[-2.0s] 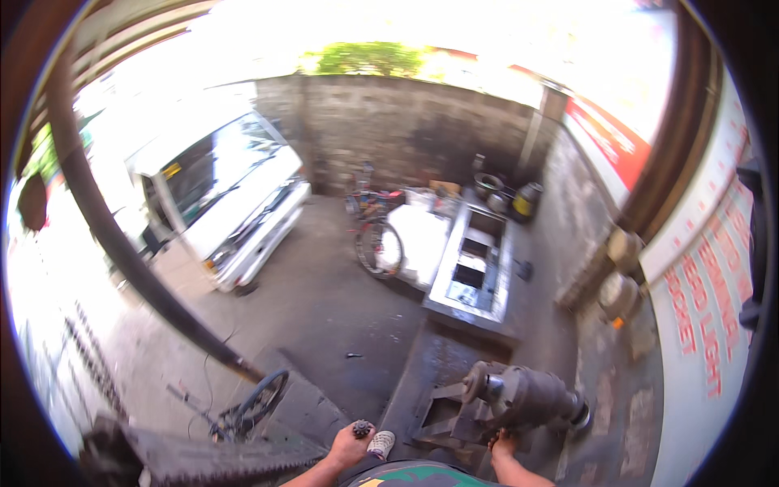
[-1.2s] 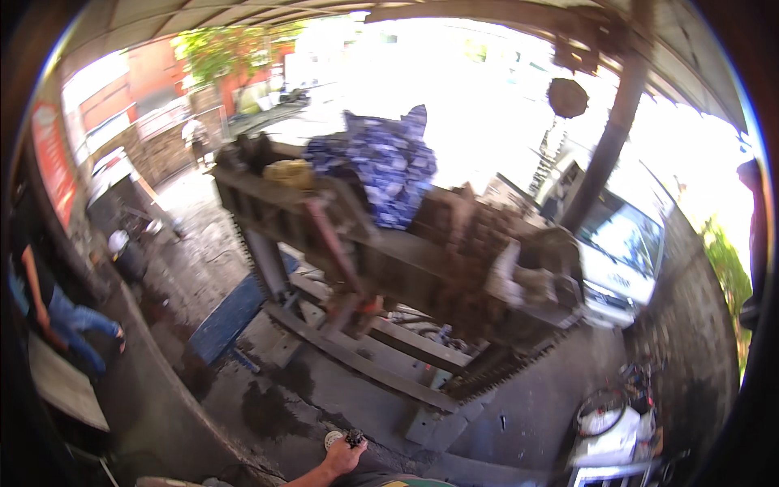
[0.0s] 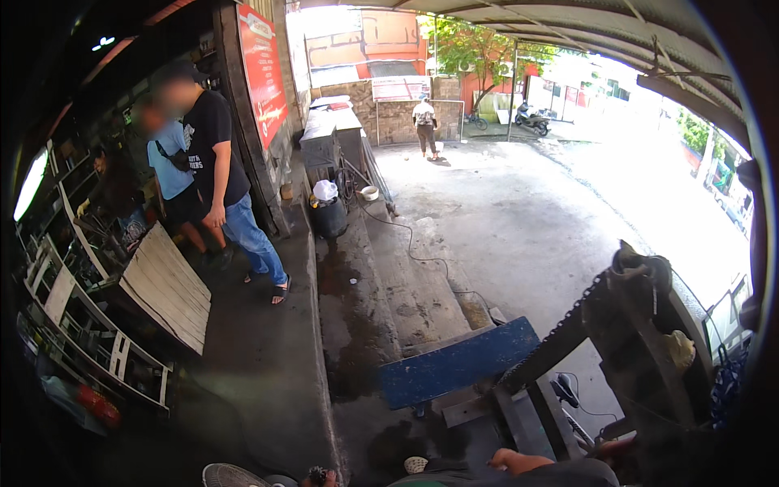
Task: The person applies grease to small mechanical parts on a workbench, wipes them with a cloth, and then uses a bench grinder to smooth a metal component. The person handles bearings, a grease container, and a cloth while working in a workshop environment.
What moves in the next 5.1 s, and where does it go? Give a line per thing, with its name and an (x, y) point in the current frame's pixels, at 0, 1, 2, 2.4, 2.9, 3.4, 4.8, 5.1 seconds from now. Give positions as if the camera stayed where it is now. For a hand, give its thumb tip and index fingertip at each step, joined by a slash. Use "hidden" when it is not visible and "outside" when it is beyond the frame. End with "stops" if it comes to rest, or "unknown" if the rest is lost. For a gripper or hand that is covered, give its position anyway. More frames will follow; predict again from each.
metal pinion gear shaft: (318, 475) (239, 362) (144, 259) (141, 248) (127, 229) (126, 214) (124, 204) (112, 197)
left hand: (324, 475)/(324, 482) (246, 357)/(251, 368) (147, 253)/(152, 261) (144, 246)/(148, 249) (130, 227)/(132, 229) (127, 212)/(129, 214) (127, 201)/(127, 203) (115, 194)/(115, 196)
right hand: (469, 466)/(484, 471) (379, 376)/(392, 377) (290, 301)/(300, 301) (279, 283)/(287, 284) (227, 265)/(236, 268) (188, 247)/(193, 248) (162, 221)/(166, 222) (178, 217)/(183, 218)

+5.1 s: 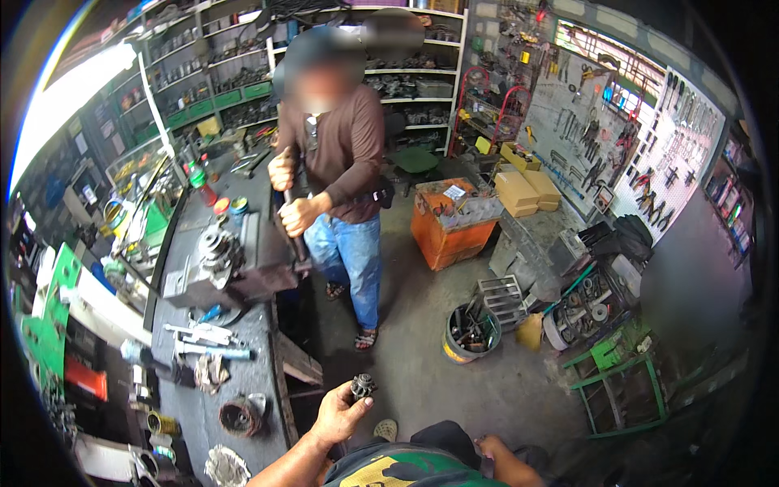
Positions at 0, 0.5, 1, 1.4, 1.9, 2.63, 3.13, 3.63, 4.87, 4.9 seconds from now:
metal pinion gear shaft: (362, 387) (419, 291) (408, 231) (406, 200) (375, 178) (294, 167) (255, 162) (238, 193) (214, 217) (214, 217)
blue tub of yellow grease: (240, 207) (240, 207) (240, 207) (240, 207) (240, 207) (240, 207) (243, 209) (235, 238) stops
left hand: (373, 401)/(373, 392) (423, 302)/(419, 303) (415, 239)/(407, 246) (411, 206)/(407, 213) (382, 185)/(377, 192) (314, 200)/(304, 209) (255, 210)/(229, 222) (245, 238)/(222, 252) (268, 229)/(263, 233) (266, 228)/(258, 233)
right hand: (473, 442)/(478, 445) (498, 384)/(500, 386) (460, 294)/(467, 299) (460, 262)/(464, 264) (393, 187)/(388, 190) (298, 166)/(292, 172) (261, 161)/(263, 169) (250, 196)/(249, 200) (237, 210)/(236, 210) (241, 209)/(239, 210)

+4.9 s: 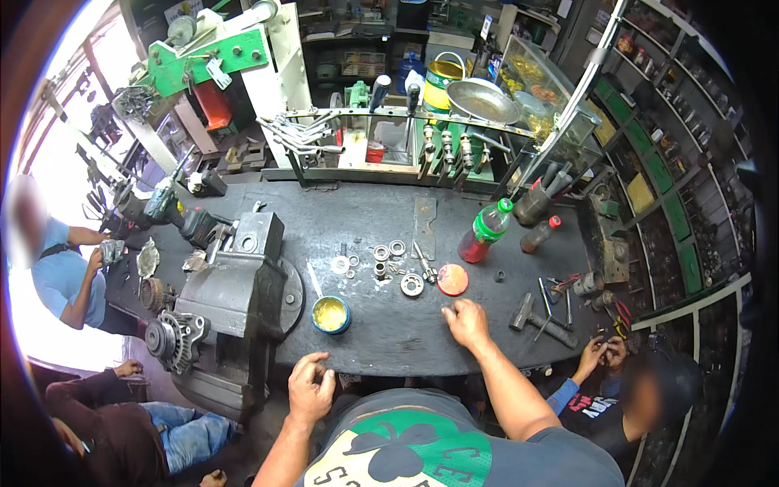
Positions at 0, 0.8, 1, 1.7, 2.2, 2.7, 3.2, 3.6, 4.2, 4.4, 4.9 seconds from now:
dirty cloth rag: (195, 261) (195, 261) (195, 261) (195, 261) (195, 261) (195, 261) (195, 261) (197, 264) (72, 346) (178, 396) (376, 382)
left hand: (335, 378)/(324, 367) (325, 376)/(306, 341) (326, 384)/(319, 371) (311, 398)/(298, 374) (335, 373)/(331, 348) (336, 389)/(324, 369) (210, 406)/(207, 402) (196, 295)/(199, 287) (70, 354)/(56, 352) (167, 394)/(141, 364) (354, 383)/(349, 375)
right hand: (444, 311)/(450, 304) (399, 305)/(406, 287) (389, 330)/(398, 326) (371, 324)/(371, 303) (430, 353)/(436, 335) (416, 378)/(416, 363) (390, 378)/(393, 364) (406, 381)/(413, 366) (404, 382)/(405, 365) (372, 376)/(364, 351) (394, 380)/(393, 365)

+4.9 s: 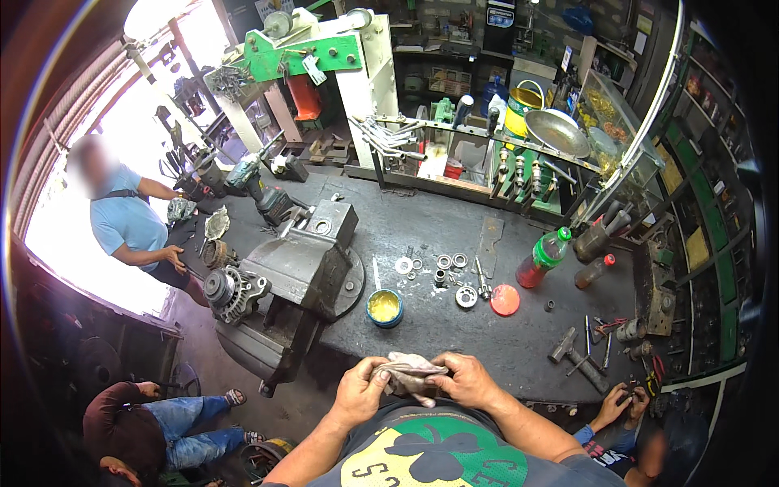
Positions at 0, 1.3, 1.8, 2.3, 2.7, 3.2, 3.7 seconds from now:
dirty cloth rag: (410, 375) (342, 351) (392, 355) (390, 355) (340, 352) (362, 371) (355, 361)
small metal bearing ring: (466, 296) (437, 276) (459, 335) (461, 336) (461, 336) (460, 337) (461, 344)
left hand: (389, 372)/(387, 364) (333, 339)/(362, 334) (389, 348)/(401, 336) (386, 351)/(391, 349) (332, 337)/(346, 347) (350, 365)/(360, 360) (349, 358)/(341, 339)
right hand: (427, 378)/(430, 365) (446, 280)/(437, 278) (445, 345)/(453, 330) (389, 389)/(375, 384) (467, 355)/(474, 337) (464, 344)/(466, 328) (461, 346)/(468, 333)

